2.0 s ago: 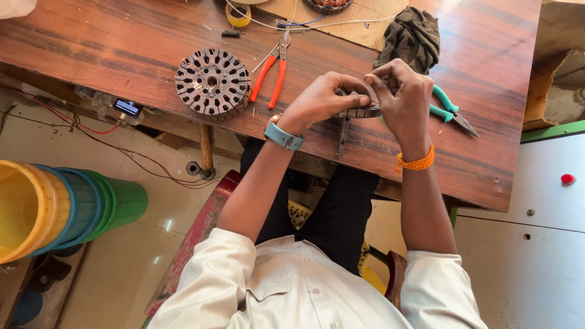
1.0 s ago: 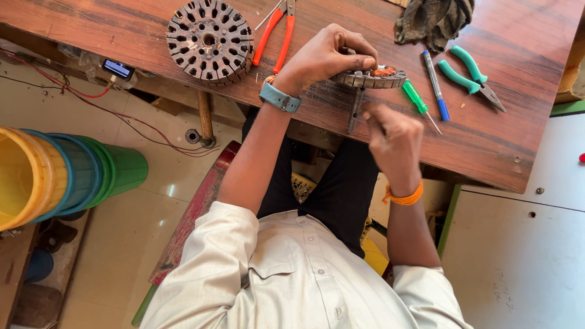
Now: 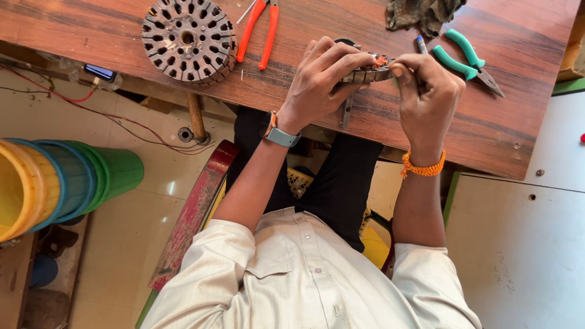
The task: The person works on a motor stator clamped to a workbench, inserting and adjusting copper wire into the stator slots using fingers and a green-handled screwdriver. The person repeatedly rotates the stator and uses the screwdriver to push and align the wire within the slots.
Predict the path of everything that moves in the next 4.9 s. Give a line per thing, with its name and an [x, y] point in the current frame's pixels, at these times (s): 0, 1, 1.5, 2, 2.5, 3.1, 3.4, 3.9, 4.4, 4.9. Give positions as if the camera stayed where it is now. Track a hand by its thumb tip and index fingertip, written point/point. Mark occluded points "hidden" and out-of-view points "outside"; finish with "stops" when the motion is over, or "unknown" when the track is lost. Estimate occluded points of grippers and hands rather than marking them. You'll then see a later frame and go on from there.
thin copper wire strand: [388, 63] [393, 48] [382, 77] [368, 82] [387, 91] [381, 44] [384, 41] [382, 44] [367, 81] [361, 89]
left hand: [366, 84]/[372, 57] [386, 60]/[392, 52] [377, 53]/[384, 44] [364, 57]/[373, 45] [367, 85]/[369, 55] [363, 87]/[363, 49] [379, 54]/[384, 49] [378, 54]/[381, 48] [364, 57]/[369, 48] [362, 57]/[367, 48]
right hand: [394, 59]/[397, 61] [398, 35]/[410, 39] [380, 92]/[384, 92] [366, 102]/[362, 99] [408, 103]/[408, 100] [390, 27]/[387, 22] [396, 22]/[396, 23] [386, 26]/[390, 31] [368, 95]/[370, 93] [359, 111]/[357, 108]

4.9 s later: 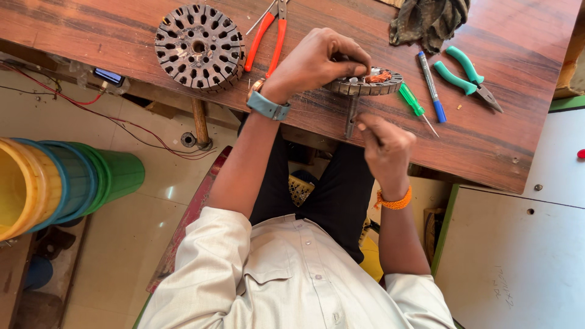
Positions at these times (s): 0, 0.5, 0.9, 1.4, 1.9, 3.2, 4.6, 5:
thin copper wire strand: [365, 101] [385, 100] [385, 78] [379, 53] [368, 87] [357, 99] [367, 94] [359, 101]
left hand: [366, 70]/[371, 61] [369, 97]/[371, 70] [362, 100]/[361, 74] [378, 70]/[378, 48] [368, 76]/[374, 68] [372, 87]/[386, 70] [364, 77]/[375, 69] [361, 76]/[372, 70]
right hand: [362, 121]/[360, 118] [402, 112]/[402, 109] [395, 73]/[394, 71] [388, 39]/[386, 40] [367, 102]/[369, 100] [350, 107]/[352, 103] [364, 118]/[362, 110] [355, 122]/[352, 114]

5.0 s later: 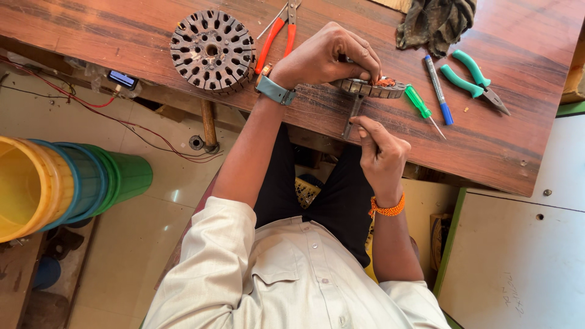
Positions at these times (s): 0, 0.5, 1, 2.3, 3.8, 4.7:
thin copper wire strand: [366, 104] [364, 110] [371, 121] [386, 81] [372, 99] [360, 103]
left hand: [368, 80]/[379, 74] [368, 77]/[378, 70] [370, 101]/[383, 74] [359, 102]/[364, 76] [368, 75]/[372, 71] [363, 78]/[369, 71]
right hand: [362, 125]/[359, 117] [359, 133]/[354, 126] [376, 142]/[374, 134] [405, 87]/[397, 77] [374, 114]/[375, 117] [353, 127]/[355, 121]

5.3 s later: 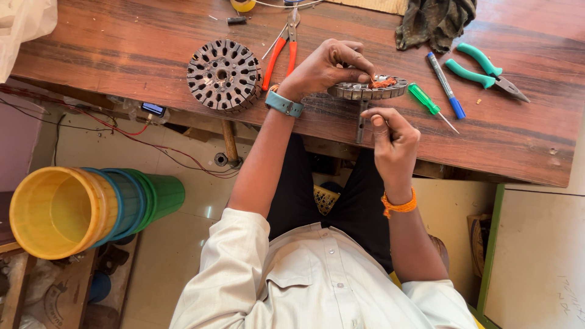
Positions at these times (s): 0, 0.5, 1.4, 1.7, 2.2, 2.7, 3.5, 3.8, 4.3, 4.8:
thin copper wire strand: [368, 99] [370, 112] [375, 120] [398, 113] [398, 115] [386, 107] [383, 77] [376, 66] [383, 91] [380, 103]
left hand: [370, 83]/[378, 74] [377, 74]/[382, 62] [362, 106]/[361, 82] [363, 103]/[360, 79] [382, 107]/[375, 79] [366, 109]/[364, 85] [372, 114]/[368, 87] [363, 80]/[374, 68] [379, 90]/[385, 80] [377, 81]/[382, 73]
right hand: [373, 114]/[367, 117] [372, 132]/[368, 131] [391, 135]/[387, 130] [420, 112]/[421, 114] [418, 125]/[416, 120] [395, 106]/[395, 105] [389, 67]/[390, 66] [378, 56]/[385, 54] [387, 93]/[391, 93] [381, 117]/[378, 117]

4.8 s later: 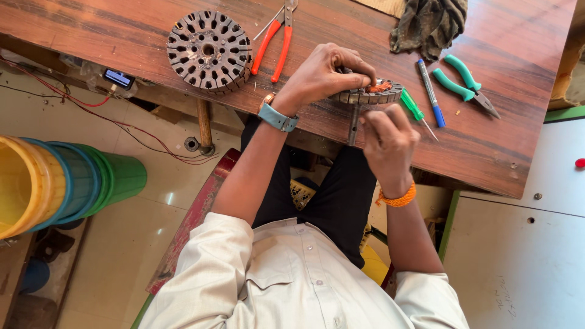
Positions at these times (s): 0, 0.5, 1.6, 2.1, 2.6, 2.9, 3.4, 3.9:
thin copper wire strand: [367, 103] [381, 119] [388, 71] [378, 98] [373, 95] [364, 107] [391, 113] [387, 95]
left hand: [367, 80]/[373, 73] [367, 110]/[372, 82] [385, 85]/[390, 80] [374, 87]/[380, 77] [370, 86]/[377, 75] [374, 93]/[378, 74] [364, 110]/[369, 82] [363, 111]/[372, 83]
right hand: [367, 117]/[364, 117] [394, 131]/[394, 131] [392, 57]/[399, 58] [381, 109]/[384, 107] [376, 111]/[373, 108] [364, 122]/[360, 118] [411, 117]/[412, 123] [400, 89]/[404, 91]

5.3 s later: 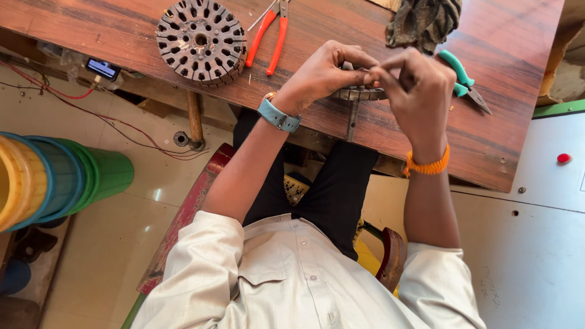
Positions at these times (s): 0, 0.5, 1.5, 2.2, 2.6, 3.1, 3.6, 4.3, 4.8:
thin copper wire strand: [375, 73] [372, 96] [365, 94] [356, 108] [378, 111] [379, 87] [371, 67] [372, 91] [361, 110]
left hand: [373, 81]/[379, 72] [370, 84]/[376, 76] [360, 81]/[367, 74] [367, 96]/[375, 69] [365, 106]/[374, 80] [361, 105]/[364, 75] [366, 102]/[362, 70] [371, 81]/[376, 74] [370, 84]/[373, 67]
right hand: [376, 65]/[386, 68] [375, 107]/[378, 105] [375, 110]/[372, 104] [366, 125]/[357, 114] [395, 121]/[398, 120] [390, 82]/[392, 83] [376, 56]/[385, 57] [374, 99]/[381, 98] [356, 129]/[354, 126]

